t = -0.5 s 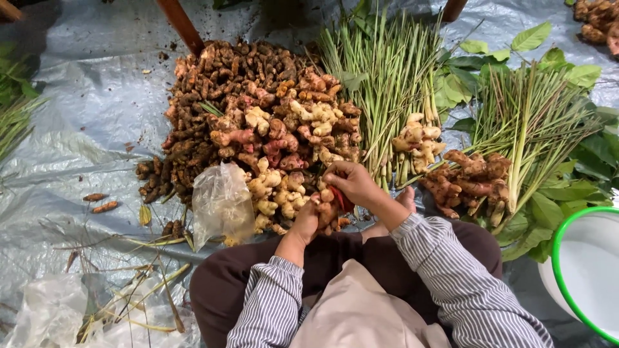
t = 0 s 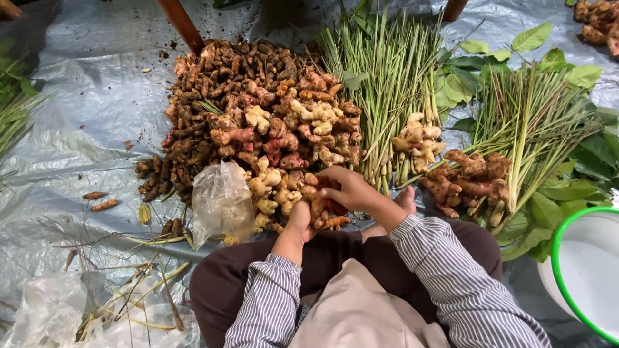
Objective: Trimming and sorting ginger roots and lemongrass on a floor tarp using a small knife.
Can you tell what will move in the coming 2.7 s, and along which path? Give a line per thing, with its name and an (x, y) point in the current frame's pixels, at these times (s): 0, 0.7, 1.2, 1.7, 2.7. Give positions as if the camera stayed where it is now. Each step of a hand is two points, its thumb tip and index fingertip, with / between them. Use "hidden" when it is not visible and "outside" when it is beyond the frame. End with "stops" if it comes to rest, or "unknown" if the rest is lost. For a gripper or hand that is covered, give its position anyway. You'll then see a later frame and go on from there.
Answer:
knobby ginger root: (316, 202) (315, 187) (322, 196) (317, 188) (321, 188)
small red-handled knife: (336, 205) (336, 189) (338, 190) (340, 192) (344, 186)
left hand: (312, 189)/(316, 198) (307, 183)/(312, 190) (316, 191)/(318, 214) (320, 181)/(319, 178) (318, 188)/(321, 186)
right hand: (322, 190)/(317, 176) (328, 167)/(327, 158) (322, 179)/(319, 177) (331, 165)/(328, 162) (342, 152)/(342, 158)

